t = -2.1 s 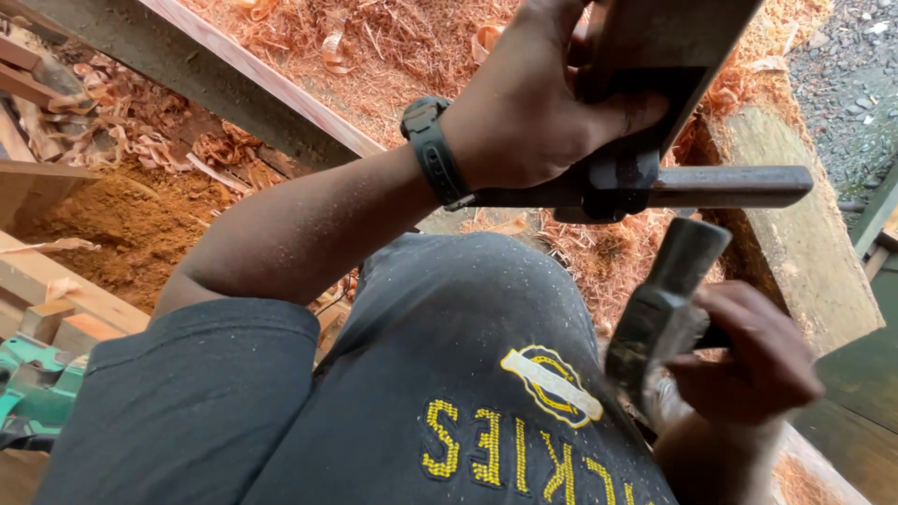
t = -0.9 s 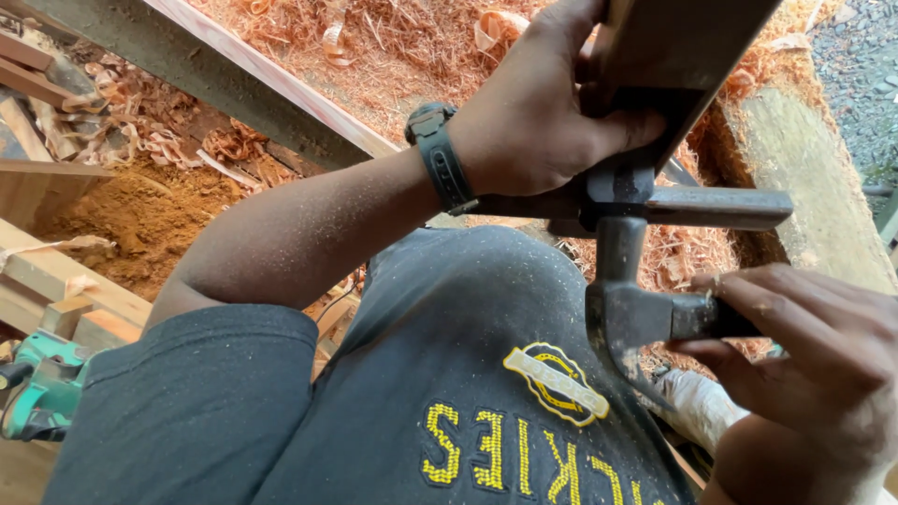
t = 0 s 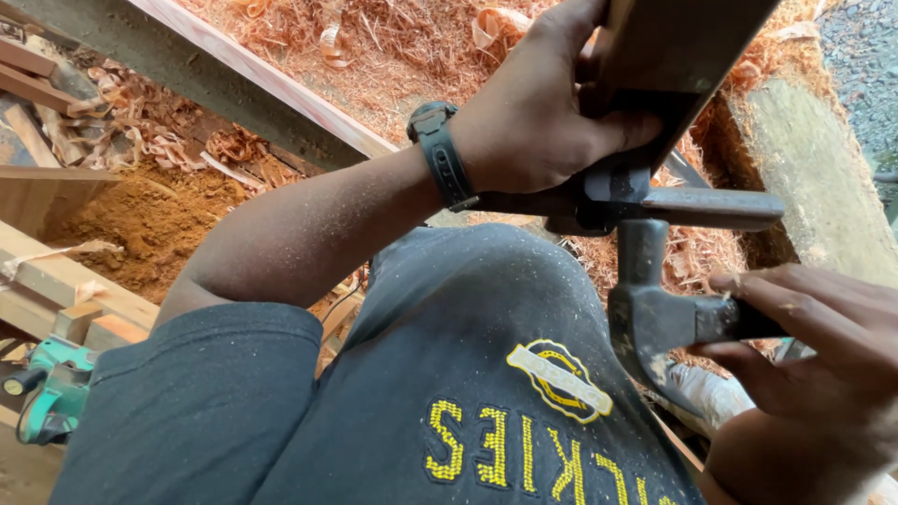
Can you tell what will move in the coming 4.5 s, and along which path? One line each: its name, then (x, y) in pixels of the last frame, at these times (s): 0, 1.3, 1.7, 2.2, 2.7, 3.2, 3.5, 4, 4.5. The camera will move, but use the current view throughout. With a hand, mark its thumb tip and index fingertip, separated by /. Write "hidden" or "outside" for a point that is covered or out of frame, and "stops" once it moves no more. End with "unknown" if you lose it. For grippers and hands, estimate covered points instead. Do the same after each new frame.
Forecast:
wooden hand plane: (659, 79) (661, 92) (632, 73) (588, 156) (592, 161) (593, 169) (587, 170) (506, 63) (438, 88)
claw hammer: (732, 318) (743, 315) (724, 304) (679, 296) (681, 280) (677, 284) (676, 286) (609, 243) (609, 226)
left hand: (653, 130)/(659, 39) (654, 137)/(649, 43) (628, 125)/(625, 13) (558, 91)/(564, 29) (571, 96)/(578, 28) (565, 101)/(573, 39) (557, 102)/(565, 45) (538, 70)/(518, 86) (480, 109)/(471, 115)
right hand: (685, 354)/(720, 282) (687, 359)/(720, 285) (681, 339)/(714, 281) (676, 295)/(660, 301) (680, 273)/(659, 301) (665, 268)/(649, 295) (660, 268)/(646, 294) (576, 247)/(596, 225) (574, 249)/(593, 223)

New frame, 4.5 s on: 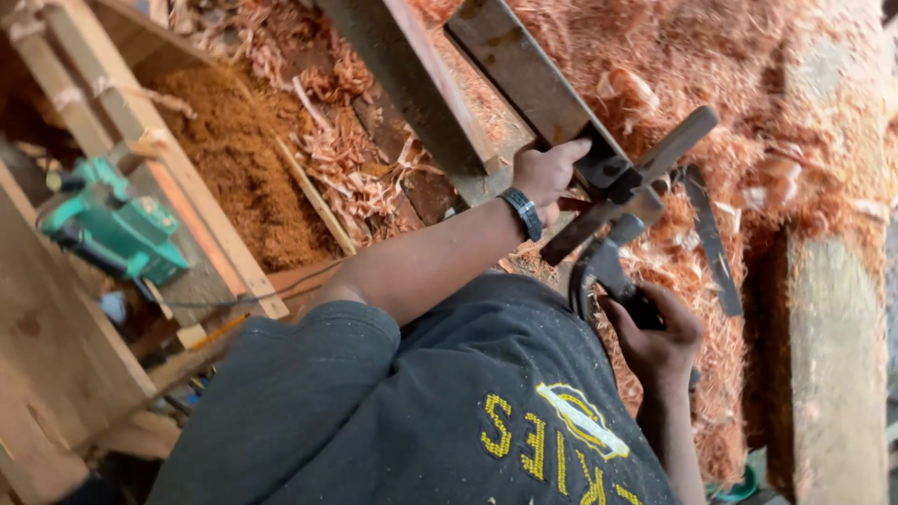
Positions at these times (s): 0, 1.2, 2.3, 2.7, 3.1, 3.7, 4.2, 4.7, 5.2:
wooden hand plane: (554, 112) outside (464, 116) (433, 51) outside outside outside (662, 176) (685, 208)
claw hammer: (634, 303) (638, 304) (638, 304) (638, 304) (638, 304) (638, 304) (629, 326) (611, 345) (592, 364)
left hand: (583, 145)/(568, 148) (433, 30)/outside (523, 195)/(461, 146) (488, 129)/(428, 87) outside outside (627, 78)/(661, 62) (684, 97)/(741, 97) (690, 150)/(732, 92)
right hand: (607, 299)/(634, 284) outside (525, 191)/(503, 127) (486, 150)/(478, 74) outside outside (618, 325)/(643, 314) (635, 312)/(644, 289) (628, 317)/(636, 306)

